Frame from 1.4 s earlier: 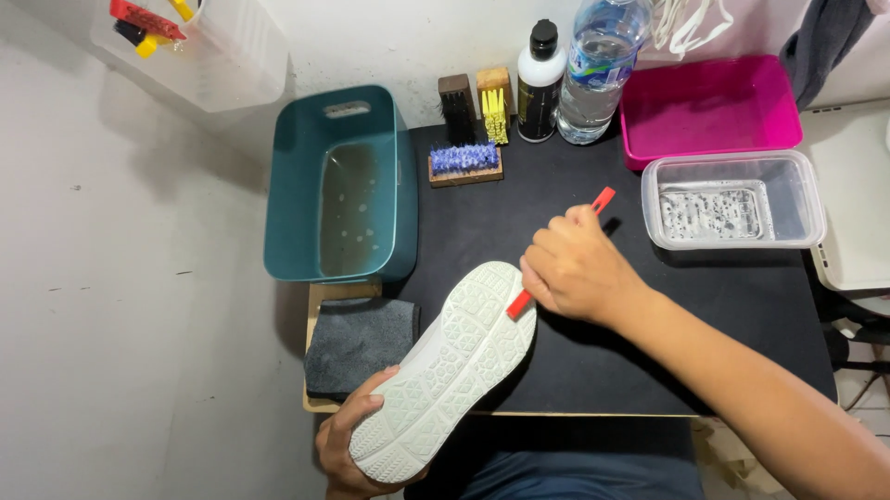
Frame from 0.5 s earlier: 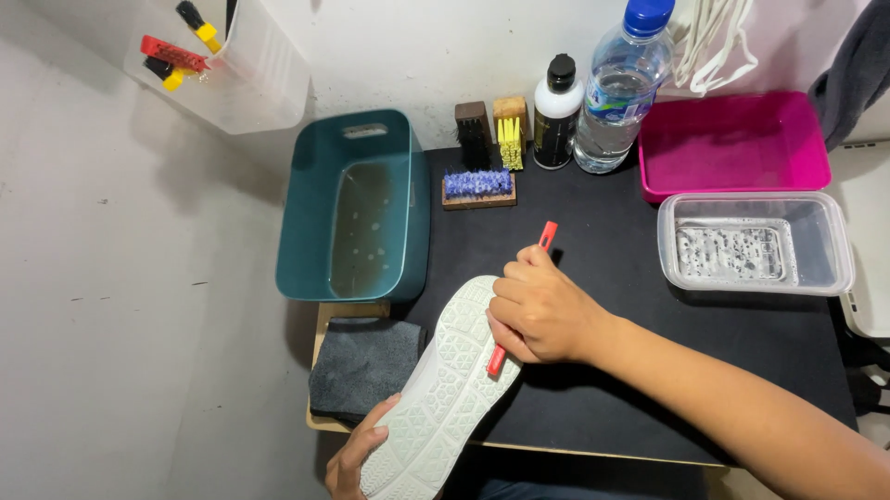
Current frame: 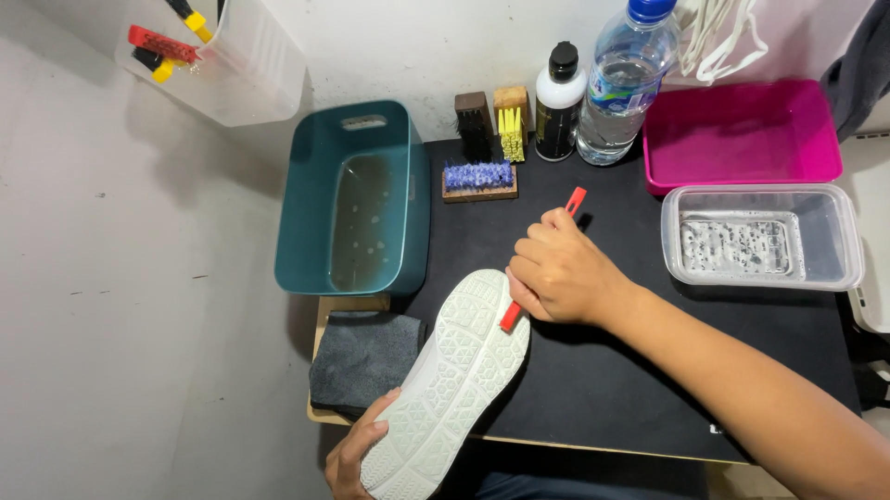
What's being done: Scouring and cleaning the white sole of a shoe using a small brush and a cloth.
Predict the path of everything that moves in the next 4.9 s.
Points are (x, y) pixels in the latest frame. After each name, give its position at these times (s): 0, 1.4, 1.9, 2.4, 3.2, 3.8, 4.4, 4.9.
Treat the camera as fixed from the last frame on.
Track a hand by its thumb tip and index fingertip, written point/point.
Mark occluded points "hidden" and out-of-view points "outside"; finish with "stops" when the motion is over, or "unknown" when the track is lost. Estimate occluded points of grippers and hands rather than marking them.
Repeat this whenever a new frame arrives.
white sneaker: (448, 386) (442, 383) (436, 393) (438, 398) (436, 397) (433, 397) (440, 405) (451, 409)
small red-handled brush: (544, 260) (543, 265) (537, 270) (536, 264) (536, 268) (543, 250) (498, 268) (486, 276)
left hand: outside/(386, 425) (401, 472)/(382, 421) (378, 484)/(376, 432) (379, 488)/(376, 438) (374, 488)/(374, 438) outside/(368, 437) outside/(382, 447) (401, 488)/(393, 453)
right hand: (509, 269)/(535, 280) (503, 281)/(530, 286) (502, 280)/(533, 293) (495, 275)/(526, 285) (496, 282)/(528, 293) (505, 263)/(535, 271) (458, 281)/(489, 293) (443, 286)/(476, 302)

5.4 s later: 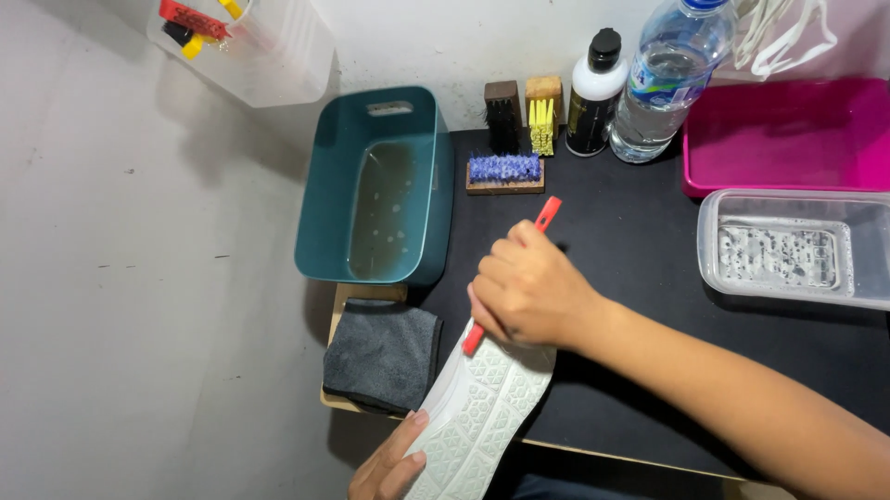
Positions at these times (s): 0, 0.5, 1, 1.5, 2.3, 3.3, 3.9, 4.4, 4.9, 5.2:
white sneaker: (477, 410) (479, 407) (477, 411) (476, 411) (474, 403) hidden hidden (468, 388) (492, 386) (483, 419)
small red-handled brush: (512, 276) (530, 258) (514, 281) (520, 269) (530, 270) (857, 278) (834, 258) outside (712, 294) (593, 272)
left hand: (425, 492)/(420, 459) (423, 489)/(420, 457) outside/(417, 458) outside/(415, 449) (445, 493)/(412, 441) unknown
right hand: (468, 284)/(500, 298) (481, 265)/(517, 285) (472, 289)/(507, 304) (475, 282)/(510, 297) (486, 288)/(520, 301) (788, 272)/(773, 262) (776, 244)/(768, 237) (830, 232)/(839, 230) (632, 289)/(678, 316) (551, 282)/(582, 299)

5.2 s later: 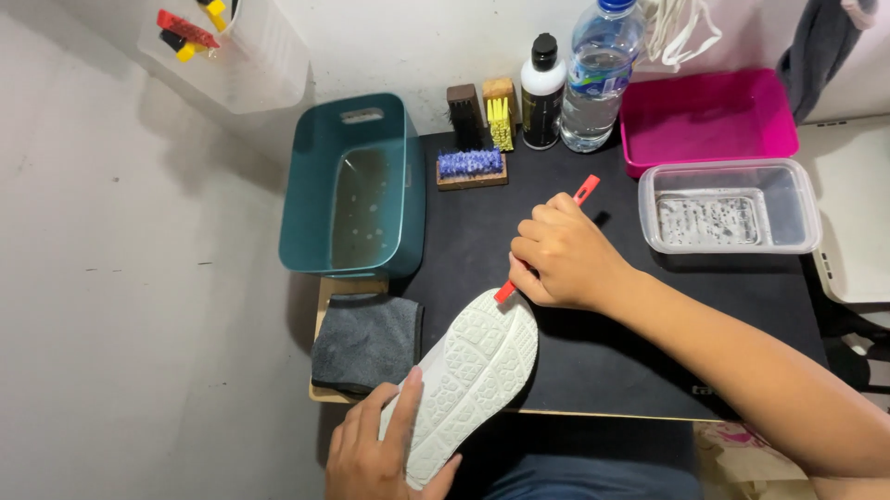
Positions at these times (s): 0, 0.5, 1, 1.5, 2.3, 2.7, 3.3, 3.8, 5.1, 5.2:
white sneaker: (462, 385) (454, 369) (456, 359) (451, 361) (456, 362) (457, 361) (455, 358) (449, 360) (450, 375) (449, 373)
small red-handled brush: (547, 239) (522, 233) (500, 217) (480, 258) (505, 221) (512, 228) (516, 224) (499, 260) (518, 256) (533, 254)
left hand: (459, 457)/(415, 374) (440, 436)/(415, 356) (444, 419)/(415, 347) (457, 407)/(417, 343) (448, 429)/(417, 352) (450, 429)/(415, 352) (451, 428)/(414, 352) (449, 428)/(413, 352) (456, 446)/(409, 366) (456, 446)/(409, 367)
right hand: (512, 251)/(540, 264) (494, 253)/(515, 261) (474, 233)/(500, 241) (447, 279)/(474, 284) (470, 231)/(500, 245) (476, 242)/(506, 253) (483, 240)/(515, 250) (471, 282)/(498, 289) (469, 257)/(497, 274) (502, 266)/(510, 277)

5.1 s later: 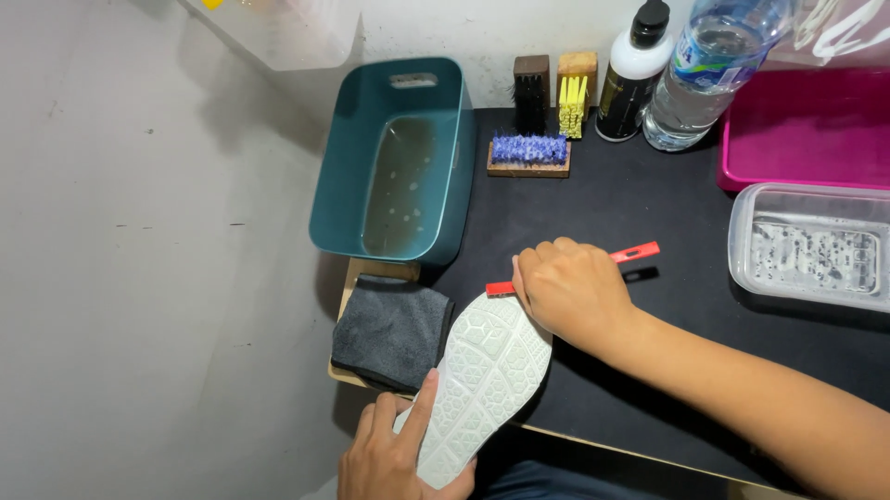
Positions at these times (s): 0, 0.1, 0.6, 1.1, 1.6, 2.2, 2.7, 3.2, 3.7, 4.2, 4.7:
white sneaker: (477, 387) (477, 386) (483, 384) (482, 386) (484, 384) (480, 380) (483, 382) (482, 381) (437, 382) (439, 413) (479, 401)
small red-handled brush: (573, 269) (590, 268) (599, 261) (561, 267) (575, 269) (644, 278) (629, 275) (615, 277) (622, 262) (613, 234) (615, 289)
left hand: (473, 463)/(434, 372) (473, 463)/(435, 373) (474, 459)/(438, 369) (473, 458)/(436, 370) (476, 458)/(438, 369) (476, 453)/(435, 366) (477, 453)/(438, 368) (479, 452)/(438, 368) (427, 452)/(403, 367) (404, 486)/(422, 408) (471, 478)/(441, 394)
right hand: (517, 262)/(545, 286) (552, 276)/(560, 290) (555, 276)/(574, 291) (504, 266)/(539, 286) (517, 261)/(548, 281) (618, 285)/(614, 304) (564, 276)/(591, 299) (548, 265)/(579, 285) (559, 232)/(605, 272) (542, 225)/(564, 234) (543, 335)/(592, 315)

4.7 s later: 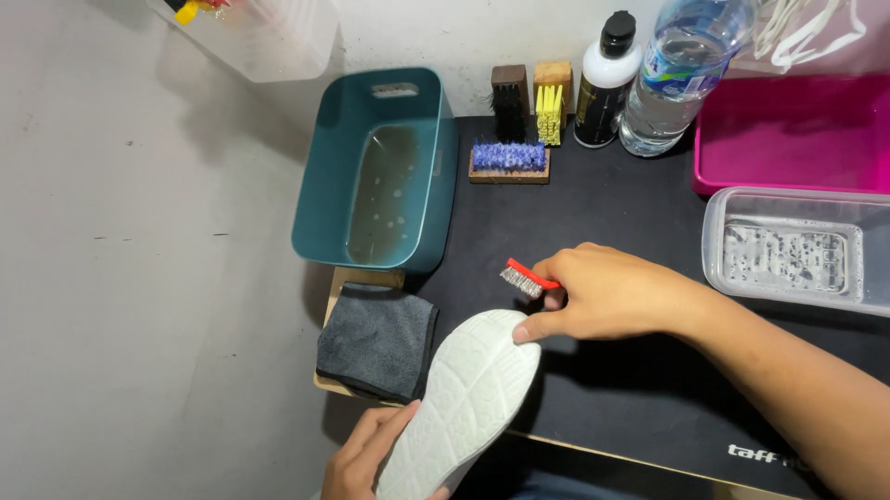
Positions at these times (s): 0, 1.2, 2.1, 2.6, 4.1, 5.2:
white sneaker: (456, 406) (499, 405) (424, 429) (430, 425) (427, 413) (425, 415)
small red-handled brush: (584, 293) (588, 280) (549, 277) (530, 316) (524, 313) (536, 301)
left hand: (448, 483)/(418, 399) (409, 423)/(446, 370) (402, 494)/(435, 330) (429, 480)/(439, 337) (422, 468)/(437, 330) (413, 471)/(425, 329)
right hand: (515, 339)/(562, 319) (557, 285)/(542, 282) (509, 275)/(553, 313) (476, 346)/(517, 361) (479, 336)/(518, 355) (488, 314)/(524, 344)

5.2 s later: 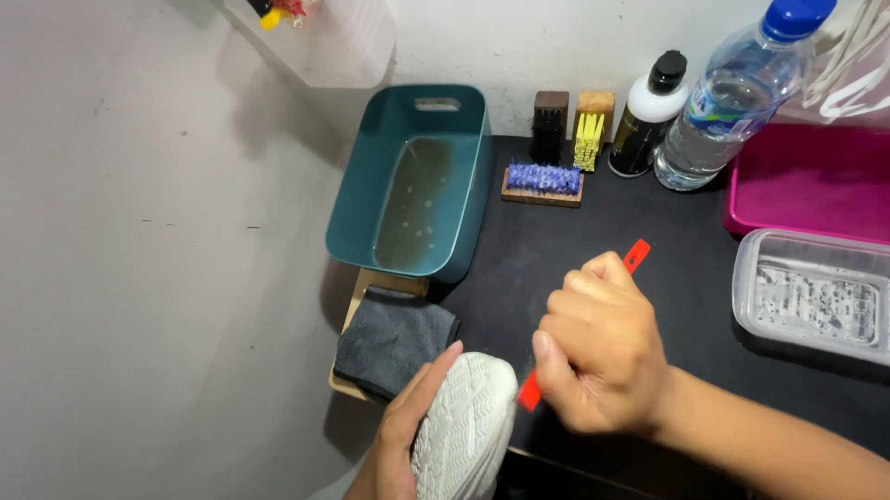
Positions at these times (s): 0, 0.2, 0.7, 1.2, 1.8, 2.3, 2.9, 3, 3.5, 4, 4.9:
white sneaker: (463, 429) (463, 429) (479, 439) (469, 440) (468, 440) (479, 446) (481, 452) (483, 453) (494, 455) (485, 449) (500, 454)
small red-handled brush: (584, 325) (585, 317) (588, 299) (580, 360) (573, 358) (570, 345) (568, 358) (570, 361) (572, 330) (568, 374) (578, 347)
left hand: (460, 483)/(459, 344) (476, 495)/(454, 343) (494, 494)/(474, 355) (477, 470)/(467, 359) (458, 440)/(467, 367) (476, 473)/(483, 371) (478, 472)/(492, 379) (484, 473)/(494, 380) (482, 489)/(495, 381) (488, 477)/(496, 373) (493, 494)/(500, 380)
right hand: (538, 334)/(567, 366) (534, 337)/(564, 355) (535, 321)/(571, 340) (527, 392)/(571, 412) (527, 384)/(561, 401) (522, 374)/(574, 393) (526, 409)/(577, 412) (531, 410)/(576, 412) (535, 370)/(582, 379) (533, 424)/(579, 425) (543, 389)/(585, 395)

